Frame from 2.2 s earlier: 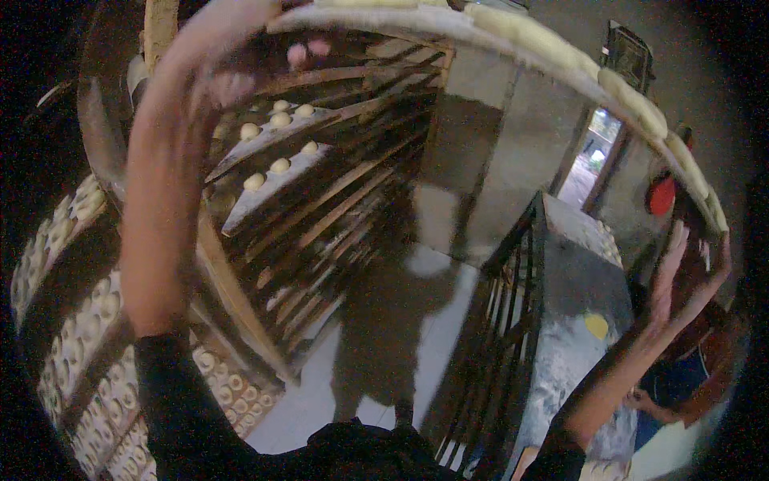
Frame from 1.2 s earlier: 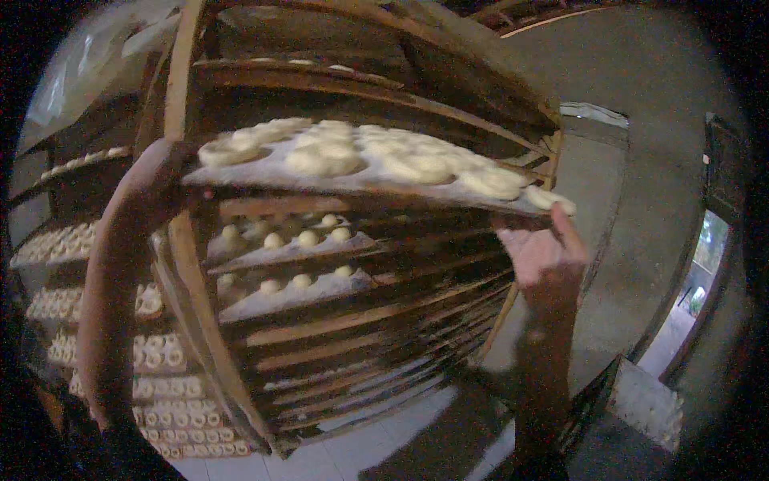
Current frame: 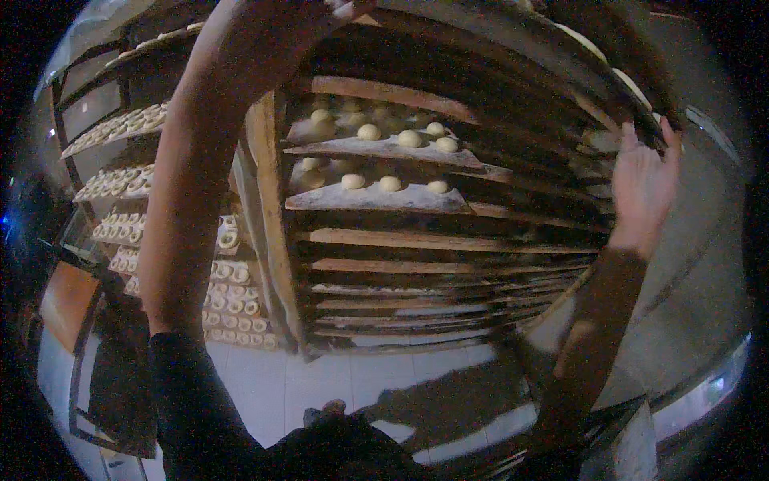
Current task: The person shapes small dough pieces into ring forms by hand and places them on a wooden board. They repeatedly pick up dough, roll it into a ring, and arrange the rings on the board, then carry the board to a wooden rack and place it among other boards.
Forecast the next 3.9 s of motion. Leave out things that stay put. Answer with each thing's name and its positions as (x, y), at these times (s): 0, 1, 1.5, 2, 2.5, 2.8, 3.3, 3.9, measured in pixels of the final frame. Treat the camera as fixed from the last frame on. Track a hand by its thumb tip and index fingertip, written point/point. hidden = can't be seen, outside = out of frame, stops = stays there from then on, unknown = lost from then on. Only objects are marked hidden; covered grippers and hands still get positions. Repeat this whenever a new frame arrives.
wooden board loaded with dough rings: (541, 42) (393, 22) hidden hidden hidden hidden hidden hidden
left hand: outside (300, 16)/(311, 15) (433, 331)/(447, 320) outside unknown
right hand: (624, 130)/(628, 125) (519, 48)/(506, 60) (431, 333)/(441, 333) outside unknown

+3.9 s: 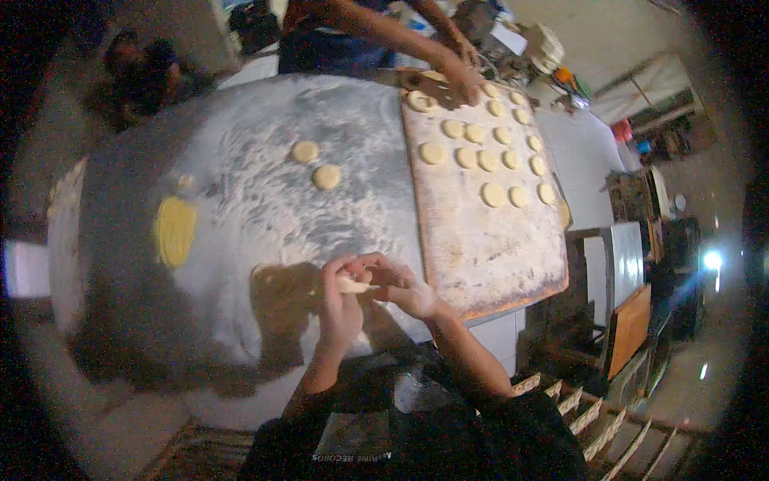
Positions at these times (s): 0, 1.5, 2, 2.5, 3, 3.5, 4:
small dough piece: (354, 285) (458, 248) stops
small dough piece: (493, 194) (493, 194) (488, 191) (333, 264) (307, 282) stops
small dough piece: (519, 196) (519, 196) (512, 191) (348, 233) (293, 256) (297, 254) (373, 256)
left hand: (359, 284)/(351, 260) (431, 223)/(411, 207) (500, 193)/(489, 186) (344, 275)/(344, 258) (296, 267)/(286, 261) (302, 256)/(285, 248) (351, 245)/(350, 239)
right hand: (372, 281)/(359, 261) (466, 215)/(473, 191) (507, 190)/(508, 188) (362, 236)/(350, 225) (309, 246)/(299, 231) (291, 227)/(289, 195) (377, 230)/(355, 210)

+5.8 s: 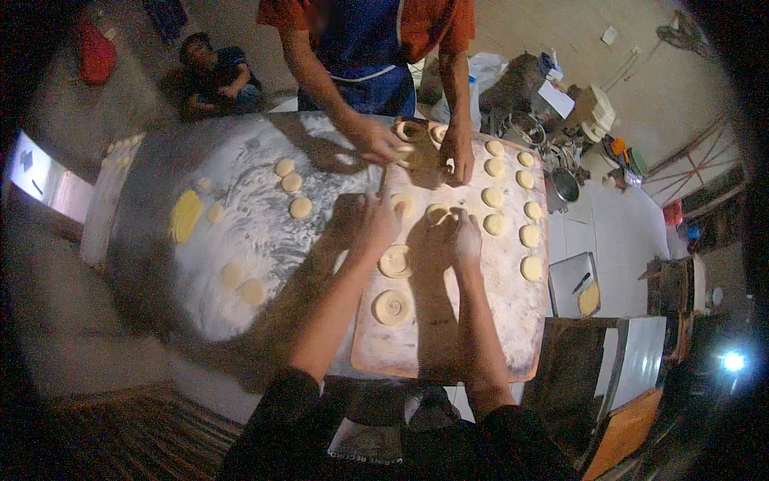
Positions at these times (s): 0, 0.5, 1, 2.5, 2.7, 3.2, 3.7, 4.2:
small dough piece: (401, 206) (302, 234) hidden (247, 245) stops
small dough piece: (440, 215) (326, 240) (261, 244) (463, 314) (476, 319) (443, 305) (440, 311) (440, 311)
small dough piece: (463, 221) (463, 221) (463, 221) (463, 221) (463, 221) (463, 221) (458, 214) (396, 208)
small dough piece: (531, 268) (531, 268) (531, 268) (531, 268) (531, 268) (531, 268) (536, 267) (429, 261)
left hand: (400, 207)/(388, 177) (310, 235)/(307, 230) (270, 256)/(269, 250) (441, 286)/(445, 281) (460, 295)/(463, 290) (429, 300)/(424, 268) (468, 223)/(464, 215) (420, 213)/(417, 203)
right hand: (446, 223)/(453, 213) (352, 252)/(337, 233) (277, 249)/(279, 238) (503, 306)/(487, 267) (492, 301)/(486, 277) (453, 307)/(480, 277) (532, 267)/(540, 260) (436, 259)/(441, 243)

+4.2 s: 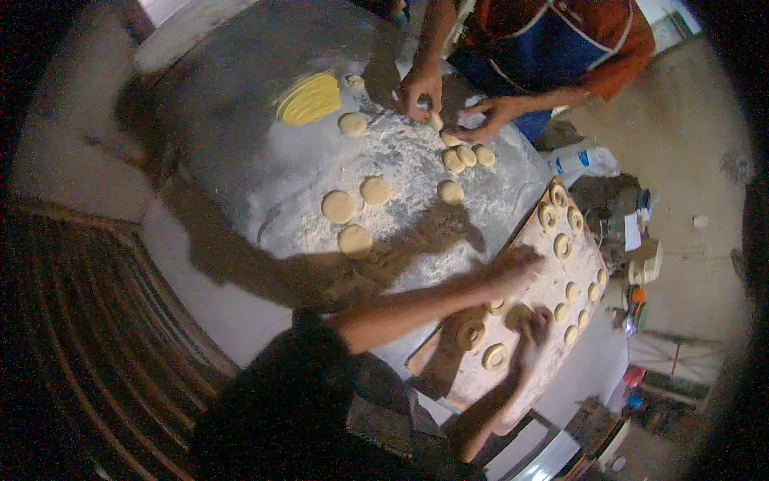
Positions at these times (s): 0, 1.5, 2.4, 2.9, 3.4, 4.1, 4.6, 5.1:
small dough piece: (529, 262) (403, 237) (403, 237) (403, 237) (394, 224) (458, 280) (524, 389) (538, 406)
small dough piece: (520, 317) (482, 342) (527, 400) (516, 373) stops
left hand: (536, 275)/(539, 266) (487, 327)/(491, 313) (531, 385)/(532, 380) (508, 343)/(515, 317) (365, 256)/(359, 242) (444, 266)/(447, 241) (530, 378)/(524, 372) (537, 400)/(538, 394)
right hand: (525, 319)/(531, 307) (491, 337)/(494, 314) (550, 399)/(551, 379) (545, 377)/(558, 375) (392, 236)/(399, 225) (462, 284)/(483, 258) (521, 384)/(534, 371) (551, 406)/(552, 388)

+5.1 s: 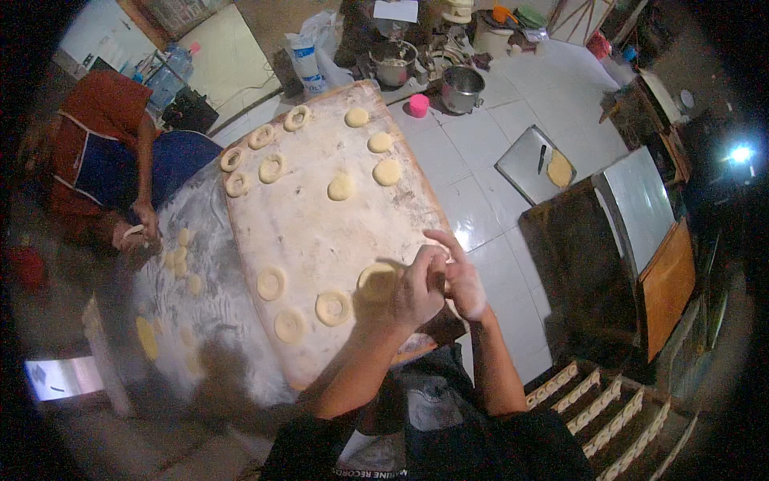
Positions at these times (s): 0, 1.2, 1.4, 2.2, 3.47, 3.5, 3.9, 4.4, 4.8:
small dough piece: (442, 274) (426, 266) stops
small dough piece: (341, 188) (256, 291) hidden hidden (205, 324) stops
small dough piece: (387, 172) (265, 279) (254, 289) (220, 322) (342, 357) (347, 356) (365, 355) (337, 346) (339, 349)
left hand: (437, 268)/(436, 258) (269, 290)/(265, 279) (219, 319)/(215, 312) (241, 307)/(228, 300) (348, 338)/(347, 330) (352, 338)/(352, 330) (355, 335)/(358, 328) (343, 346)/(312, 321) (271, 356)/(252, 343)
right hand: (448, 258)/(437, 234) (296, 277)/(283, 256) (239, 328)/(236, 319) (235, 319)/(235, 292) (350, 328)/(341, 317) (346, 329)/(346, 317) (356, 339)/(358, 301) (357, 338)/(362, 297) (280, 342)/(281, 324)

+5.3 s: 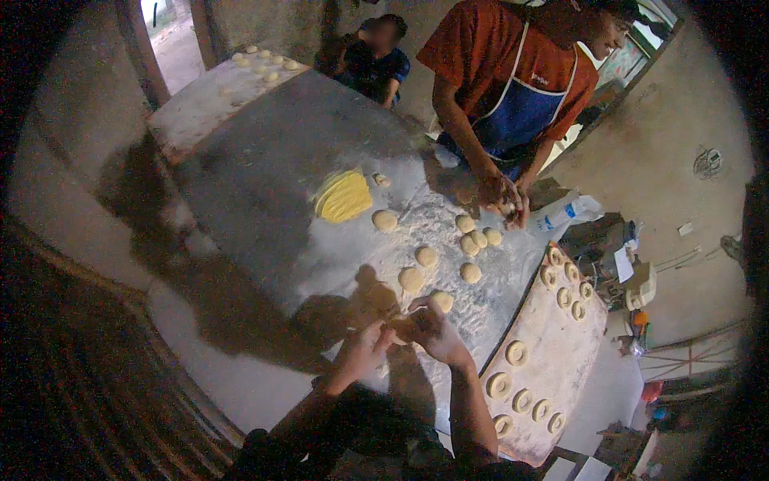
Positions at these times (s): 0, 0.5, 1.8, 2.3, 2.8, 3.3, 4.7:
small dough piece: (400, 329) (399, 307) (539, 425) (514, 431) (523, 433) (523, 433) hidden
small dough piece: (441, 302) (441, 302) (441, 302) (441, 302) (441, 302) (427, 308) (527, 428)
left hand: (390, 333)/(384, 327) (397, 304)/(394, 285) (542, 420)/(538, 412) (512, 428)/(526, 404) (431, 343)/(428, 321) (420, 317)/(419, 303) (527, 403)/(519, 399)
right hand: (403, 331)/(407, 307) (398, 316)/(401, 292) (532, 416)/(531, 405) (513, 427)/(537, 420) (447, 325)/(458, 315) (428, 318)/(439, 292) (569, 430)/(563, 413)

